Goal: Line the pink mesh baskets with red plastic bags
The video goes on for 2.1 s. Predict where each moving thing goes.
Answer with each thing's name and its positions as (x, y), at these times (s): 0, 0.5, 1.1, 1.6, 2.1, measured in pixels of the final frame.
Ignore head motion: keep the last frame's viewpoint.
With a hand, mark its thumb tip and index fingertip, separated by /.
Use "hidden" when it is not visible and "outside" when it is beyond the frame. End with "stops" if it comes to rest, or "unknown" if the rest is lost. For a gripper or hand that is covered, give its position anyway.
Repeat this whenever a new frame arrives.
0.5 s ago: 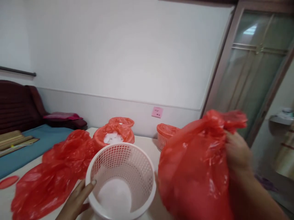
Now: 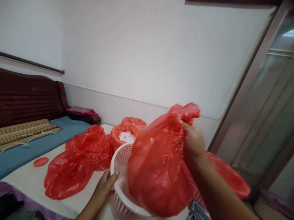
pale pink mesh basket: (126, 186) (135, 181) (144, 185) stops
red plastic bag with white contents: (161, 166) (135, 175) (141, 170) (141, 176) (135, 178)
left hand: (119, 169)/(119, 169) (115, 168)/(116, 168) (146, 176)/(140, 184) (132, 176)/(129, 172) (111, 183)/(107, 181)
right hand: (179, 120)/(178, 117) (141, 159)/(140, 161) (139, 211)/(138, 186) unknown

